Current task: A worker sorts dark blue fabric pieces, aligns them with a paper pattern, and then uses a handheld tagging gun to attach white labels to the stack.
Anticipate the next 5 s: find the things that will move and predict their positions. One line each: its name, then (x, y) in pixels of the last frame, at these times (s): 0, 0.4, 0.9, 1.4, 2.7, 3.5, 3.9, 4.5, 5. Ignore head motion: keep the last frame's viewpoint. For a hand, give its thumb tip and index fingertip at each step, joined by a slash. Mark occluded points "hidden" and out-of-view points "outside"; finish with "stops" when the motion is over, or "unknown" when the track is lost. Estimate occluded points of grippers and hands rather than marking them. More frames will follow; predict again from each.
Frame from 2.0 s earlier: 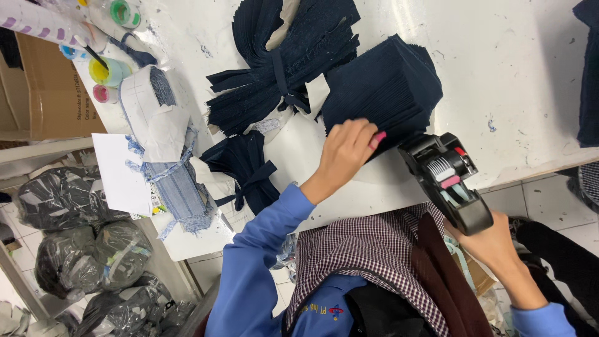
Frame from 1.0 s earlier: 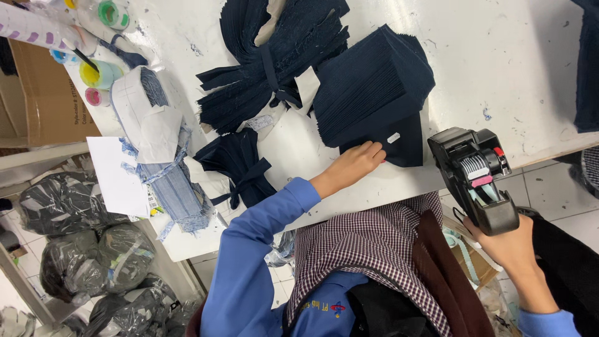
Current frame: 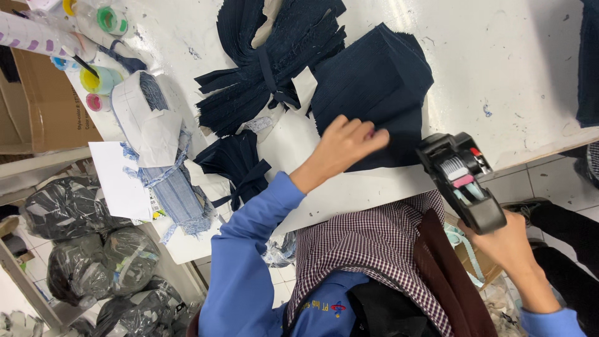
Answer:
black tagging gun: (461, 178) (431, 170) (513, 95) (521, 93) stops
navy fabric stack with paper pattern: (373, 96) (377, 95) (372, 99) (385, 106) (384, 107) (382, 107) (385, 111) (386, 122) (421, 120)
left hand: (363, 129)/(379, 138) (362, 119)/(356, 60) (385, 32)/(379, 5) (347, 151)/(345, 129) (338, 150)/(333, 131) (357, 144)/(326, 133) (371, 147)/(340, 134) (369, 156)/(340, 130) (458, 226)/(452, 185)
right hand: (462, 229)/(476, 235) (441, 222)/(454, 226) (517, 144)/(577, 98) (462, 104)/(456, 100) (426, 126)/(438, 129) (447, 78)/(481, 53) (414, 105)/(457, 74) (391, 134)/(407, 122) (401, 135)/(423, 120)

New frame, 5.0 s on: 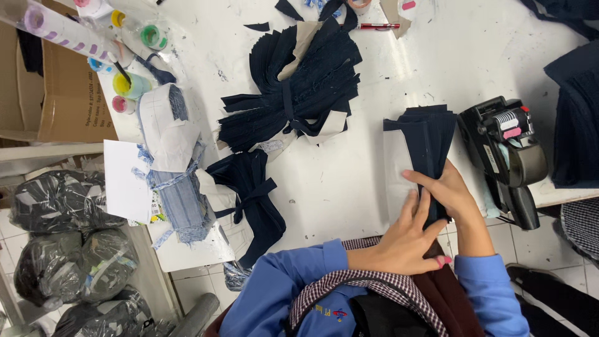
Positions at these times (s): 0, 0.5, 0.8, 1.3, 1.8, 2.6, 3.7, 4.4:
navy fabric stack with paper pattern: (419, 164) (410, 171) (409, 171) (401, 196) (425, 182) (509, 254) (347, 183) (351, 186)
navy fabric tie strip: (339, 9) (339, 9) (339, 9) (339, 9) (339, 14) (396, 162) (387, 143) (377, 179)
left hand: (445, 263)/(442, 225) (410, 163)/(379, 149) (420, 167)/(386, 154) (407, 214)/(393, 164) (339, 9)/(332, 6) (353, 269)/(382, 252) (364, 183)/(367, 176) (380, 204)/(384, 177)
right hand: (400, 174)/(420, 164) (393, 180)/(425, 157) (415, 179)/(437, 156) (406, 225)/(414, 184) (422, 202)/(437, 172) (542, 264)/(539, 238) (359, 190)/(388, 149) (373, 204)/(372, 212)

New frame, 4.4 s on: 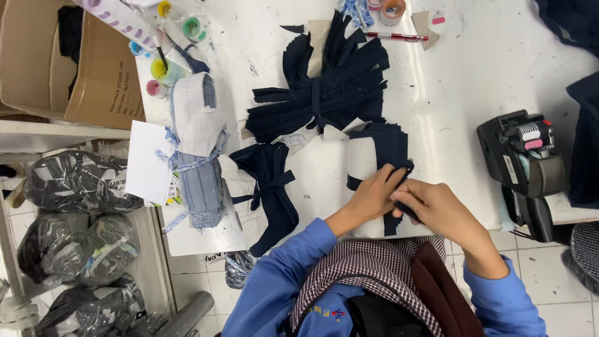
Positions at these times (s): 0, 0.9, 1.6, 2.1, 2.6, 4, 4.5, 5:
navy fabric stack with paper pattern: (377, 173) (394, 168) (394, 168) (394, 168) (394, 168) (230, 206) (205, 193) (239, 147)
navy fabric tie strip: (398, 176) (389, 175) (389, 178) (396, 180) (395, 172) (232, 208) (213, 191) hidden
left hand: (399, 202)/(405, 175) (383, 181)/(382, 183) (373, 178)/(369, 199) (390, 185)/(399, 172) (391, 185)/(387, 182) (230, 207)/(203, 184) (174, 195)/(179, 190) (371, 130)/(396, 105)
right hand: (395, 197)/(392, 206) (401, 177)/(411, 174) (442, 138)/(441, 155) (407, 182)/(396, 173) (398, 174)/(393, 169) (242, 217)/(265, 187) (359, 201)/(353, 169) outside

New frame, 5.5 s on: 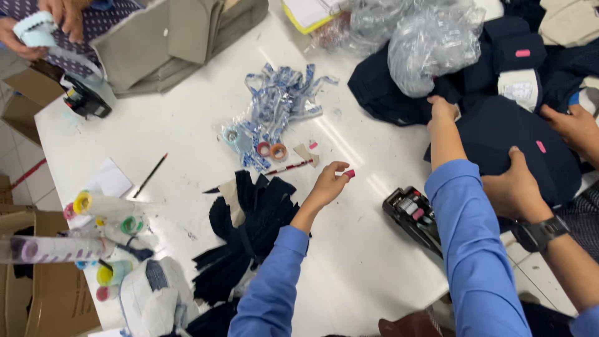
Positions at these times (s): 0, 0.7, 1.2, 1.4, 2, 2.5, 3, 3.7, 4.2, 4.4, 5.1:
black tagging gun: (414, 215) (414, 215) (414, 215) (414, 215) (414, 215) (414, 215) (414, 215) (415, 254) (379, 321) (375, 320) (371, 314)
navy fabric stack with pink sticker: (393, 94) (353, 130) (335, 157) (338, 155) (337, 202) (339, 272) (336, 279) (325, 283) stops
long navy fabric strip: hidden hidden (352, 162) (354, 159) (355, 205) (355, 266) (340, 272) (283, 269) stops
crumpled clear plastic bag: (432, 45) (432, 45) (395, 65) (418, 46) (418, 46) hidden hidden hidden hidden hidden hidden
large tied bundle of navy fabric pieces: (245, 234) (245, 234) (245, 234) (245, 234) (245, 234) (235, 256) stops
left hand: (348, 180)/(348, 171) (339, 164)/(300, 144) (356, 81)/(332, 66) (360, 84)/(324, 63) (341, 218)/(328, 189) (348, 291)/(324, 263) (318, 277)/(324, 272) (407, 317)/(371, 244) outside/(369, 303) outside/(348, 318) outside
right hand: (427, 96)/(452, 110) (360, 142)/(377, 154) (338, 190)/(353, 192) (338, 189)/(350, 189) (348, 238)/(375, 227) (363, 318)/(387, 305) (363, 268)/(366, 243) (413, 307)/(416, 298) outside/(402, 325) outside/(401, 325) outside/(396, 319)

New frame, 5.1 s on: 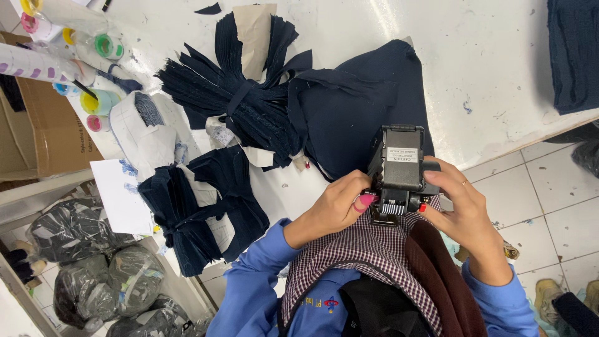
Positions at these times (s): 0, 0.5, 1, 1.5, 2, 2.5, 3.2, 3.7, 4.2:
black tagging gun: (400, 170) (398, 170) (398, 171) (393, 171) (399, 168) (400, 156) (515, 93) (509, 83) (509, 83)
navy fabric stack with pink sticker: (360, 105) (360, 105) (360, 105) (360, 105) (360, 105) (360, 105) (360, 105) (360, 105) (362, 128)
long navy fabric strip: (299, 96) (299, 96) (299, 96) (299, 96) (299, 96) (299, 96) (299, 96) (269, 143) (255, 135)
left hand: (370, 199)/(369, 195) (369, 195)/(368, 190) (361, 192)/(364, 198) (365, 192)/(363, 197) (366, 198)/(372, 187) (405, 211)/(383, 128) (351, 93)/(345, 66) (157, 92)/(135, 90) (322, 93)/(313, 90)
right hand: (417, 206)/(429, 178) (416, 205)/(428, 177) (415, 206)/(426, 178) (415, 207)/(426, 177) (418, 204)/(427, 177) (413, 212)/(442, 150) (505, 145)/(508, 139) (435, 153)/(428, 138) (409, 147)/(392, 144)

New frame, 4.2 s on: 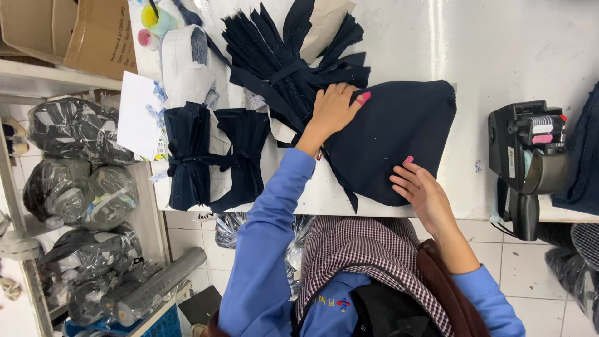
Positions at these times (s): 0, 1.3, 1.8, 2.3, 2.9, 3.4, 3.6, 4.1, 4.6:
black tagging gun: (527, 159) (527, 159) (527, 159) (527, 159) (476, 233) (464, 223) (455, 203) (461, 200) (465, 200)
navy fabric stack with pink sticker: (391, 140) (403, 144) (401, 125) (414, 129) (418, 128) (410, 128) (411, 124) (412, 122) (413, 117)
left hand: (365, 98)/(357, 92) (341, 215)/(378, 161) (369, 135)/(344, 102) (404, 190)/(407, 165) (391, 145)/(392, 139) (401, 180)/(396, 183) (400, 172)/(401, 166) (402, 171)/(399, 156) (396, 167)/(397, 160)
right hand: (421, 175)/(406, 169) (427, 180)/(419, 180) (397, 106)/(410, 76) (542, 215)/(576, 199) (468, 270)/(482, 271) (462, 265)/(481, 271) (457, 250)/(470, 250) (456, 245)/(471, 248) (461, 251)/(474, 246)

